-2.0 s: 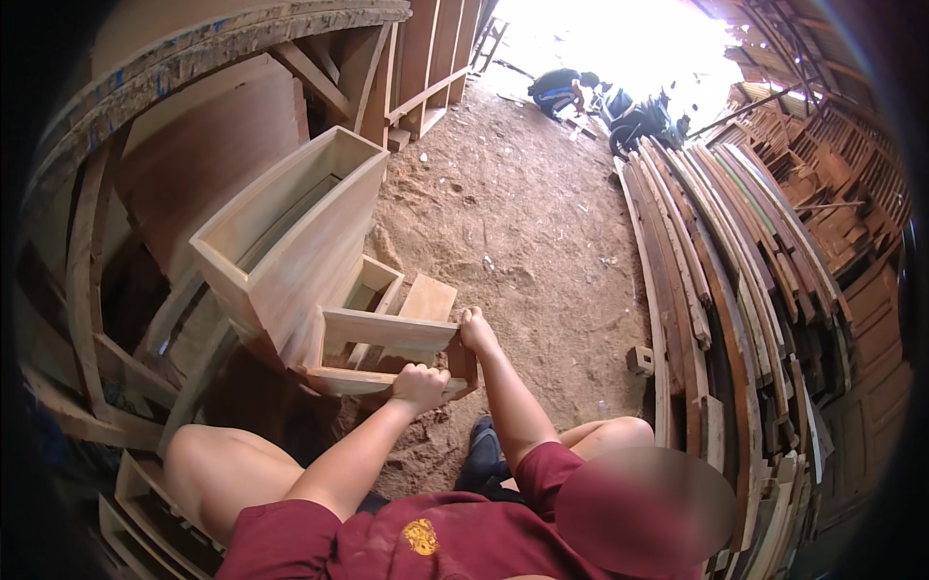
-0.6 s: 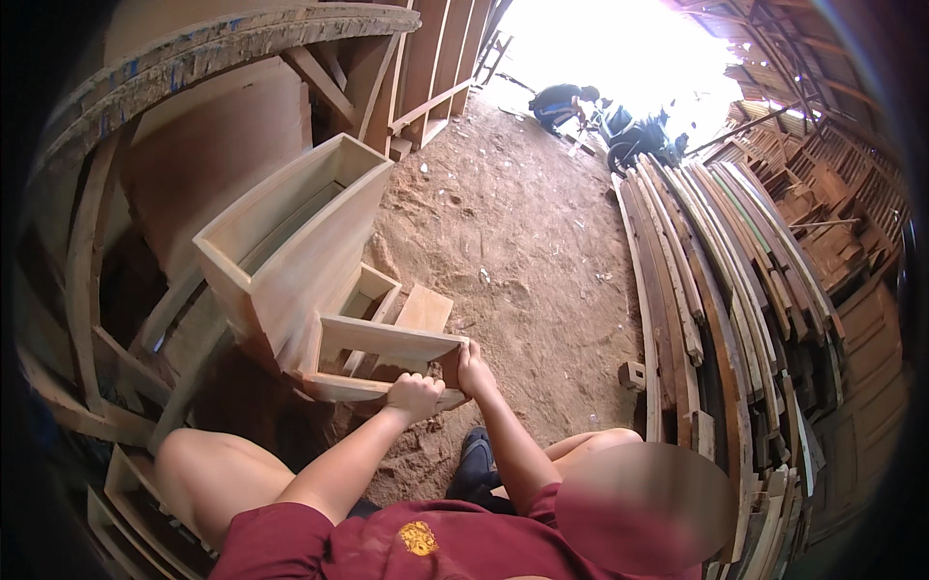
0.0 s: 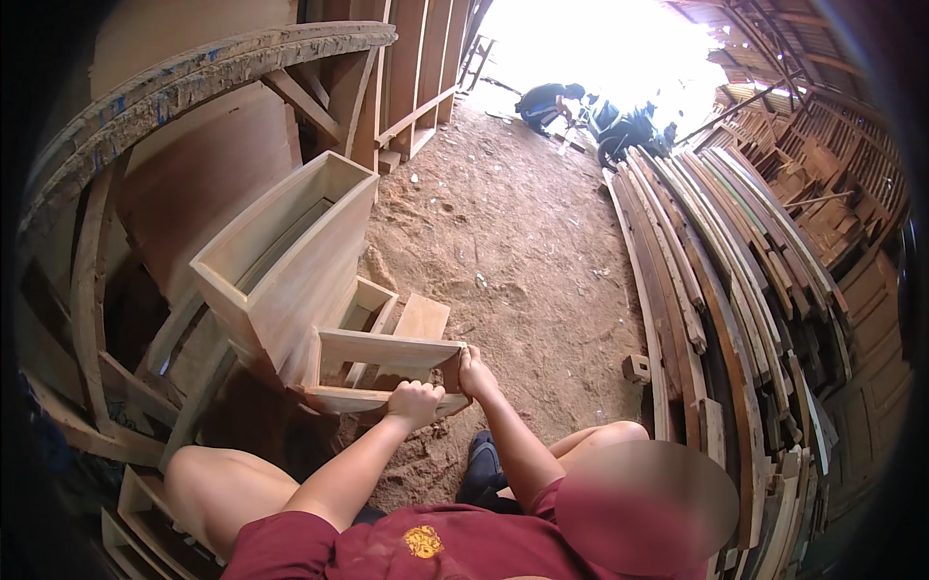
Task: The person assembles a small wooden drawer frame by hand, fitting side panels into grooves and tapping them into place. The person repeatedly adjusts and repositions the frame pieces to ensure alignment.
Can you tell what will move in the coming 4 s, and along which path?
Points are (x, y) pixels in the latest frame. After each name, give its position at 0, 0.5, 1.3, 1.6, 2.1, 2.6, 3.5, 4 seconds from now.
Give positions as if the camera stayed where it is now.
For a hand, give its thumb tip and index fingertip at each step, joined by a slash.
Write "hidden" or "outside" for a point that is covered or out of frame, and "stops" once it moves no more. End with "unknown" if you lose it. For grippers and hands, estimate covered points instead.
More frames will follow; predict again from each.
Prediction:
sandpaper block: (463, 364) (465, 363) (463, 342) (466, 365) (464, 348) (469, 343) (465, 350) (465, 362)
right hand: (466, 348)/(471, 346) (470, 345)/(472, 347) (461, 328)/(467, 327) (466, 347)/(471, 343) (469, 330)/(474, 328) (475, 329)/(478, 328) (472, 333)/(477, 333) (467, 345)/(473, 343)

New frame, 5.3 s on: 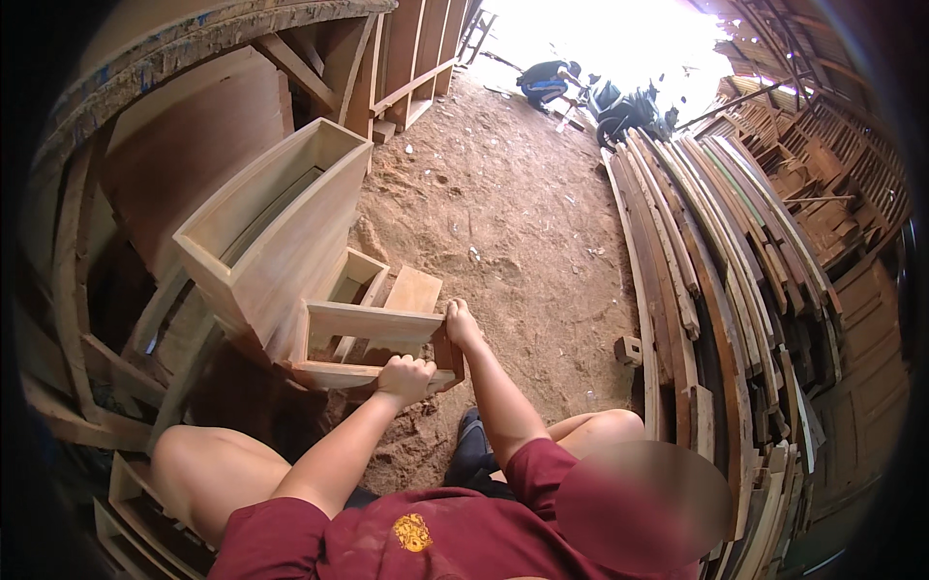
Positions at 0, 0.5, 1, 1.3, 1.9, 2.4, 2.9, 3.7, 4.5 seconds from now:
sandpaper block: (447, 316) (450, 321) (449, 331) (446, 336) (444, 338) (450, 339) (451, 338) (448, 331) (532, 302)
right hand: (452, 300)/(457, 298) (456, 307)/(461, 302) (453, 312)/(458, 310) (449, 318)/(456, 315) (449, 320)/(453, 319) (451, 321)/(455, 318) (455, 317)/(458, 317) (451, 311)/(458, 315) (527, 304)/(532, 304)

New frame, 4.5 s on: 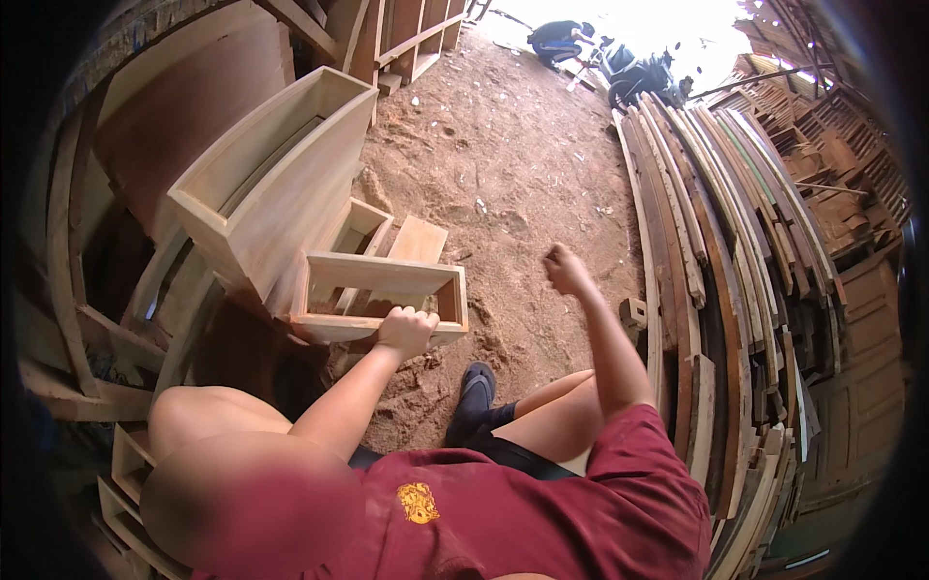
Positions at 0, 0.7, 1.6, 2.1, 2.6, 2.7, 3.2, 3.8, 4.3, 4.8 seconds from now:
sandpaper block: (550, 260) hidden hidden (644, 336) stops
left hand: (442, 340)/(426, 327) (438, 338)/(426, 327) (493, 394)/(477, 391) (479, 387)/(467, 407) (476, 398)/(473, 430) (475, 399)/(473, 433) (468, 415)/(459, 430) (453, 456)/(460, 427) (450, 463)/(461, 437) (437, 467)/(454, 456)
right hand: (545, 261)/(550, 262) (646, 380)/(627, 383) (651, 369)/(647, 382) (634, 335)/(643, 346) (633, 348)/(649, 354) (632, 345)/(649, 350) (625, 343)/(640, 345) (629, 350)/(643, 351) stops

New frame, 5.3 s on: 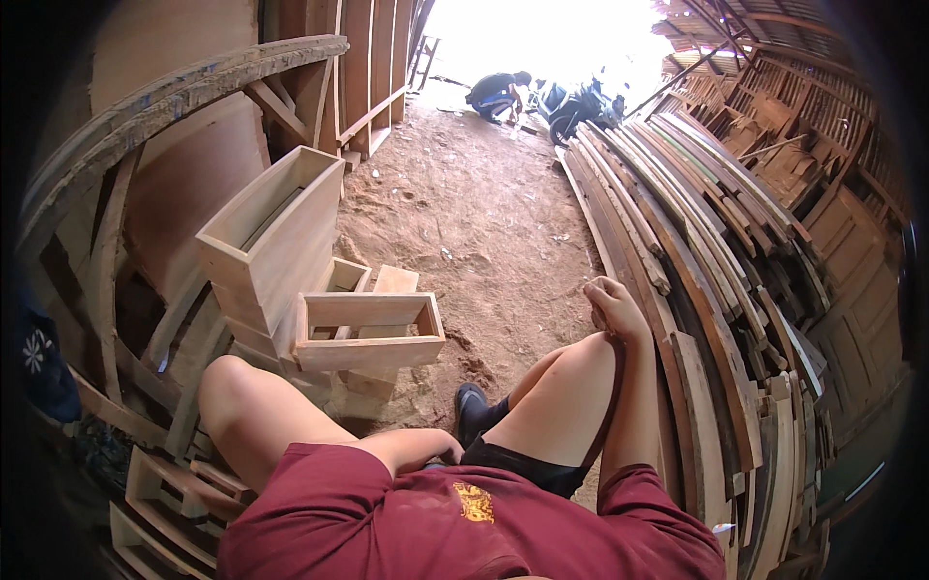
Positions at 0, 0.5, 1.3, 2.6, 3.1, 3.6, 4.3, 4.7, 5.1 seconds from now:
sandpaper block: (592, 289) (617, 308) (509, 277) (443, 326) (435, 324) (436, 325) (434, 306) (434, 326) (435, 325)
left hand: (452, 468)/(465, 454) (440, 408)/(446, 389) (467, 363)/(458, 363) (399, 304)/(374, 301) stops
right hand: (588, 286)/(591, 299) (616, 304)/(611, 315) (516, 251)/(505, 264) (439, 315)/(443, 326) (431, 307)/(439, 315) (434, 302)/(439, 311) (430, 290)/(432, 300) (431, 302)/(436, 313) (434, 305)/(439, 313)

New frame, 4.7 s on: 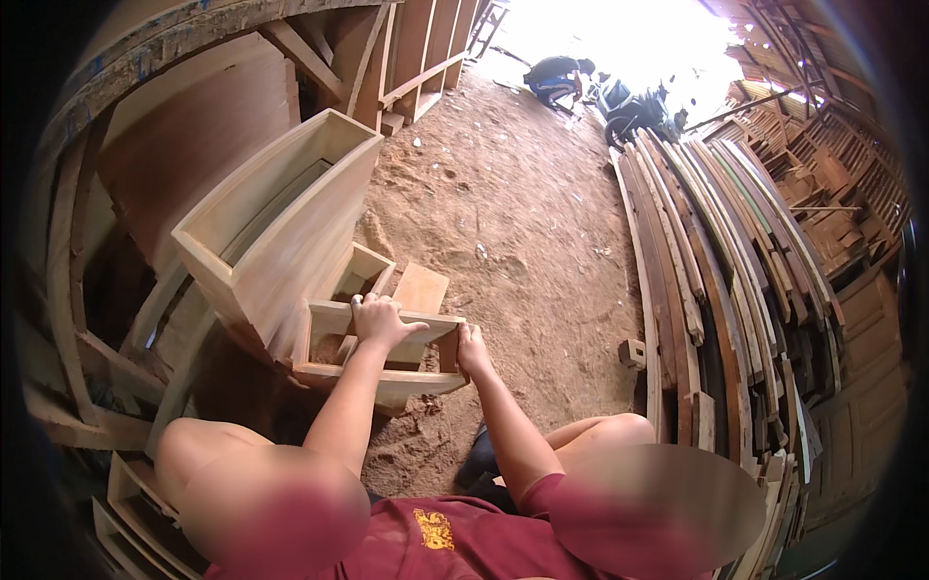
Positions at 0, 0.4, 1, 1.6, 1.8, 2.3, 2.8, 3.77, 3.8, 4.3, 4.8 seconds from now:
sandpaper block: (462, 345) (463, 344) (465, 343) (462, 346) (466, 323) (470, 342) (472, 330) (505, 273) (512, 277) (493, 321) (524, 298)
left hand: (429, 326)/(398, 313) (429, 326)/(398, 313) (430, 325)/(398, 313) (427, 325)/(397, 312) (434, 325)/(404, 312) (430, 325)/(401, 312) (433, 326)/(403, 312) (475, 266)/(464, 263) (482, 261)/(471, 260) (485, 312)/(484, 302) (499, 327)/(507, 328)
right hand: (465, 320)/(466, 328) (467, 323)/(470, 329) (467, 320)/(472, 323) (465, 325)/(470, 330) (471, 307)/(473, 315) (470, 316)/(470, 322) (471, 310)/(472, 317) (512, 247)/(500, 249) (518, 251)/(503, 253) (495, 320)/(490, 308) (534, 318)/(539, 312)

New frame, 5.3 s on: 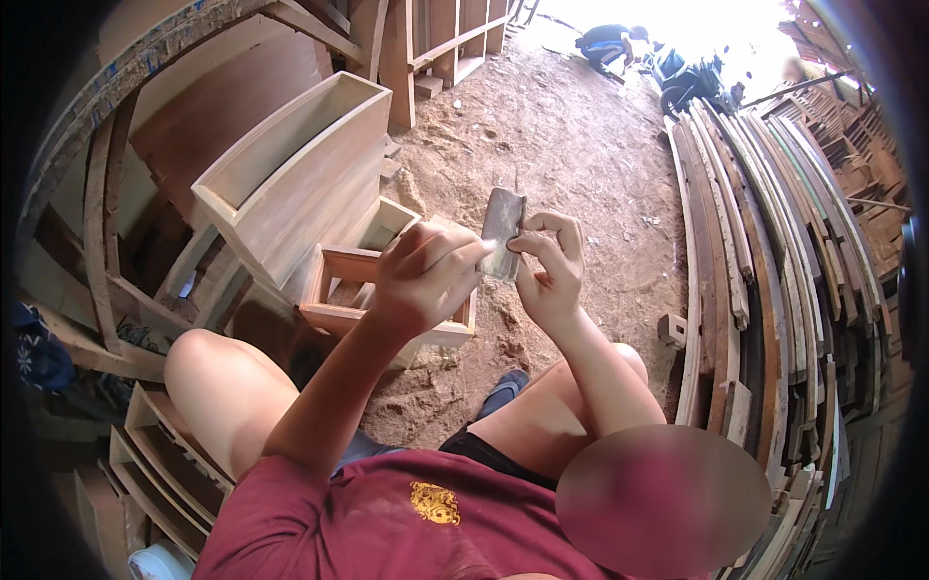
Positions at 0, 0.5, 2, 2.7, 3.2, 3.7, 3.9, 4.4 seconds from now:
sandpaper block: (501, 233) (499, 241) (482, 301) (484, 318) (486, 303) (468, 292) (470, 294) (474, 279)
left hand: (475, 263)/(486, 252) (472, 244)/(462, 230) (412, 277)/(403, 259) (408, 273)/(401, 254) (418, 275)/(412, 256) (419, 275)/(404, 255) (424, 275)/(410, 256) (425, 274)/(414, 256)
right hand: (516, 257)/(514, 245) (504, 247)/(501, 237) (479, 275)/(486, 282) (481, 292)/(474, 293) (492, 282)/(489, 284) (457, 288)/(485, 268) (454, 289)/(484, 270) (462, 277)/(473, 256)

